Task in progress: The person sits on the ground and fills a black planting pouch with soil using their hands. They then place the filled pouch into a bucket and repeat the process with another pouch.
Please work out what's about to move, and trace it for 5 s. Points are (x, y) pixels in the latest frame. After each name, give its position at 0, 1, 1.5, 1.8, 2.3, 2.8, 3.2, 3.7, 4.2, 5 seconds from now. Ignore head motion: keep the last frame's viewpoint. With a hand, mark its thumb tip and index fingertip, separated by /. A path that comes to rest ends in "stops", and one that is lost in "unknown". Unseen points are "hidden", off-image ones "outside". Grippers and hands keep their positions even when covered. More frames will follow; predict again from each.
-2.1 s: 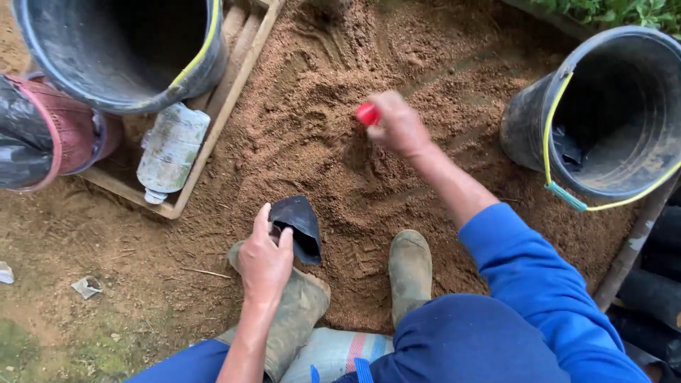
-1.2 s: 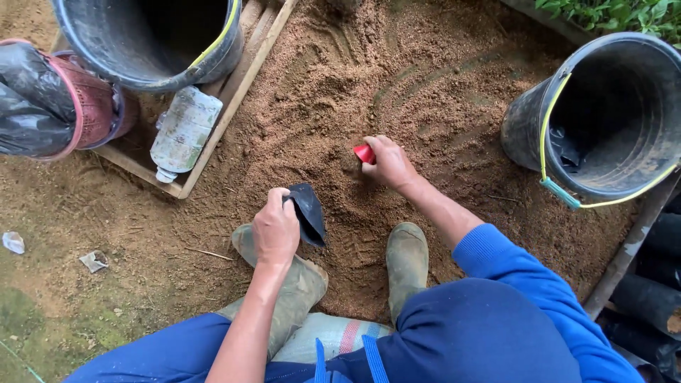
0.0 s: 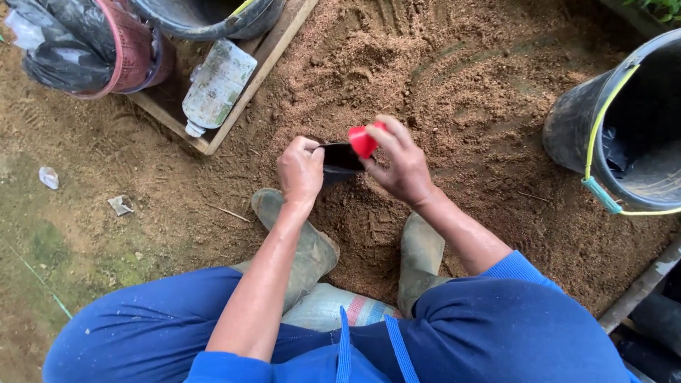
small red plastic scoop: (363, 139) (411, 43) (394, 139) (406, 137) (411, 131) (361, 160) (421, 129) (443, 130) (438, 131) (418, 71)
left hand: (321, 153)/(320, 148) (321, 181)/(305, 176) (328, 187)/(307, 171) (325, 185)/(314, 162) (325, 175)/(317, 151) (336, 193)/(333, 207) (332, 191)/(331, 203) (336, 187)/(329, 203) (339, 191)/(331, 204) (326, 186)/(323, 208)
right hand: (364, 156)/(366, 126) (409, 57)/(413, 37) (397, 150)/(394, 129) (399, 154)/(404, 131) (409, 143)/(414, 126) (363, 179)/(359, 147) (412, 144)/(423, 118) (389, 146)/(390, 148) (425, 136)/(445, 105) (412, 73)/(419, 82)

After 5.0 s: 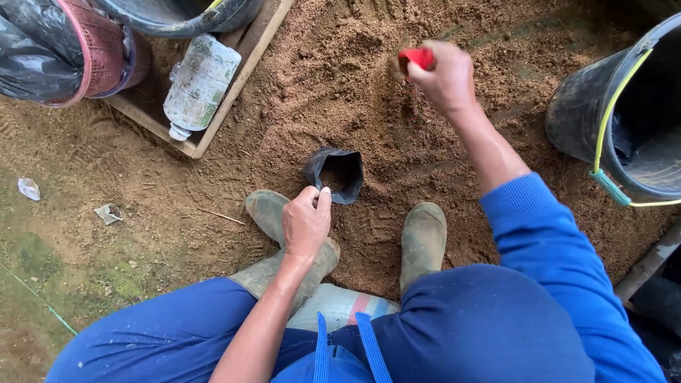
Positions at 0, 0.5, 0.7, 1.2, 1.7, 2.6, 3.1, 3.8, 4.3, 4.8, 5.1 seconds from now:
black planting pouch: (335, 173) (334, 175) (335, 177) (336, 177) (322, 168) (327, 179) (327, 179) (327, 179) (327, 179) (334, 178) (334, 176)
small red plastic scoop: (416, 60) (370, 103) (378, 141) (400, 137) (341, 178) (527, 37) (471, 103) (509, 10) (429, 147) (381, 164) (388, 156)
left hand: (324, 190)/(322, 214) (328, 192)/(328, 211) (327, 192)/(332, 210) (326, 194)/(330, 206) (323, 190)/(327, 199) (341, 291)/(353, 292) outside outside (334, 219)/(324, 234) (330, 196)/(325, 221) (324, 202)/(325, 217)
right hand: (411, 63)/(419, 73) (377, 119)/(371, 102) (385, 161)/(380, 142) (402, 153)/(398, 134) (350, 195)/(339, 171) (517, 91)/(530, 22) (466, 143)/(480, 115) (544, 29)/(515, 24) (417, 164)/(433, 146) (370, 176)/(381, 161) (384, 164)/(387, 153)

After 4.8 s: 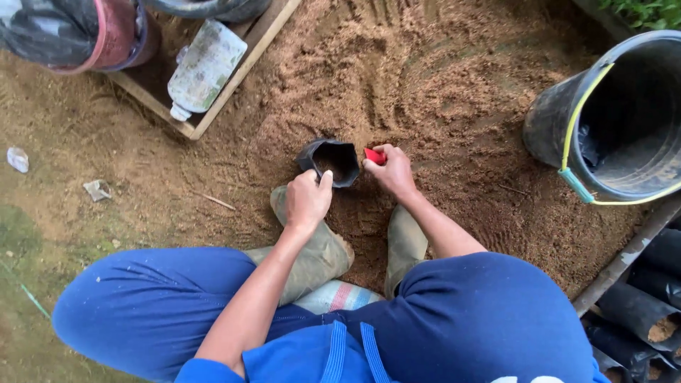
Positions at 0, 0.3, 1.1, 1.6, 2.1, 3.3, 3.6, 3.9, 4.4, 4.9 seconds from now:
black planting pouch: (330, 162) (329, 161) (320, 153) (317, 161) (319, 164) (320, 153) (353, 120) (386, 80) (391, 83) (391, 83)
small red plastic scoop: (375, 156) (381, 146) (393, 114) (358, 122) (359, 138) (338, 175) (376, 142) (402, 97) (428, 132) (406, 164)
left hand: (327, 173)/(320, 196) (321, 181)/(320, 195) (299, 176)/(304, 182) (295, 179)/(299, 187) (299, 178)/(303, 187) (299, 169)/(304, 175) (327, 138)/(335, 147) (361, 108)/(366, 118) (344, 109)/(348, 108) (344, 172)/(334, 149)
right hand: (364, 165)/(375, 152) (378, 150)/(381, 142) (387, 131)/(397, 108) (357, 133)/(362, 114) (349, 146)/(357, 133) (347, 192)/(334, 166) (383, 164)/(370, 129) (401, 126)/(398, 95) (424, 145)/(436, 124) (395, 175)/(409, 159)

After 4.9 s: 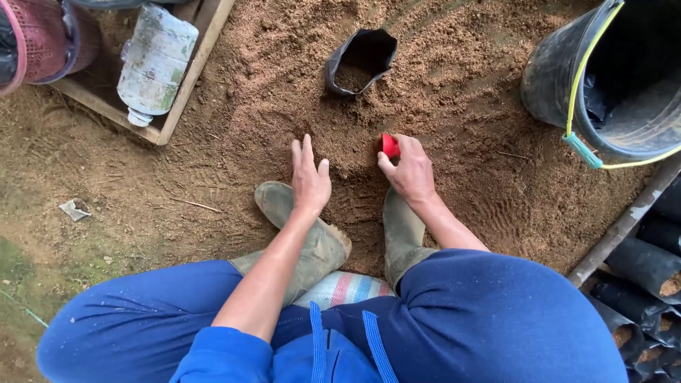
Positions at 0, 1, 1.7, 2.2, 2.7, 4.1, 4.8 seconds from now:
small red plastic scoop: (390, 146) (404, 111) (354, 143) (393, 108) (368, 57) (372, 137) (427, 71)
left hand: (322, 165)/(308, 140) (314, 164)/(302, 145) (339, 150)/(329, 143) (338, 122)/(334, 100) (280, 130)/(261, 118) (350, 140)/(349, 128) (356, 99)/(352, 80)
right hand: (380, 159)/(394, 139) (393, 126)/(407, 105) (346, 153)/(352, 132) (393, 118)/(388, 96) (369, 73)/(378, 39) (362, 147)/(368, 128) (419, 87)/(423, 62)

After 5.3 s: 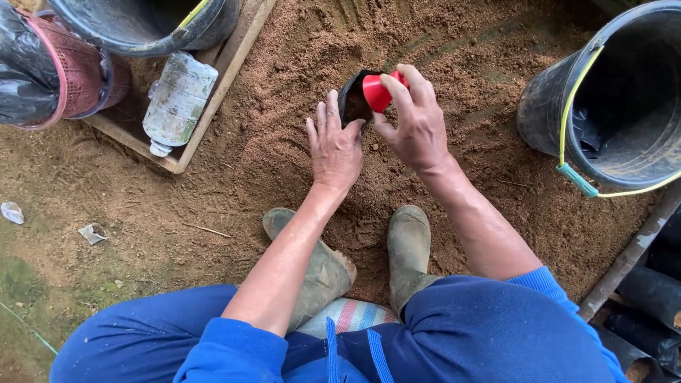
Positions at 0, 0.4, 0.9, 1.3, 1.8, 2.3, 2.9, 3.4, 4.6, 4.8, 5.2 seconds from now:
small red plastic scoop: (381, 90) (446, 107) (408, 143) (369, 183) (406, 148) (376, 95) (411, 119) (372, 147) (419, 103) (373, 103) (424, 118)
left hand: (355, 135)/(364, 123) (323, 163)/(296, 149) (351, 191)/(333, 189) (360, 190)/(344, 188) (367, 167)/(356, 151) (341, 109)/(330, 90) (394, 124)/(362, 98) (328, 148)/(313, 122) (353, 136)/(353, 116) (344, 127)/(343, 106) (333, 171)/(318, 153)
right hand: (379, 109)/(386, 77) (440, 115)/(453, 90) (401, 157)/(411, 137) (365, 194)/(374, 172) (401, 158)/(403, 139) (380, 110)/(387, 78) (401, 130)/(416, 106) (372, 160)/(376, 134) (414, 121)/(422, 91) (377, 119)/(383, 85) (412, 131)/(430, 106)

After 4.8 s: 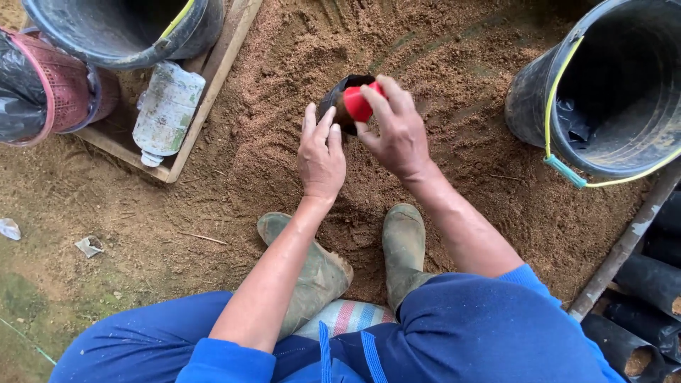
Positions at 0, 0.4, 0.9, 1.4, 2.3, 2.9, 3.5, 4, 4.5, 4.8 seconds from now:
small red plastic scoop: (361, 102) (414, 115) (394, 117) (360, 186) (363, 99) (390, 115) (366, 173) (403, 114) (428, 87) (387, 121)
left hand: (332, 126)/(331, 106) (325, 171)/(310, 154) (347, 211)/(321, 193) (360, 192)/(348, 187) (333, 123)/(310, 105) (331, 174)/(314, 164) (354, 176)/(346, 165) (306, 166)/(285, 153) (270, 154)/(244, 150) (298, 142)/(279, 131)
right hand: (366, 117)/(370, 83) (403, 128)/(420, 103) (396, 127)/(399, 106) (360, 197)/(363, 173) (368, 114)/(374, 80) (394, 131)/(394, 111) (360, 183)/(366, 162) (396, 130)/(407, 102) (421, 102)/(439, 72) (389, 136)/(388, 111)

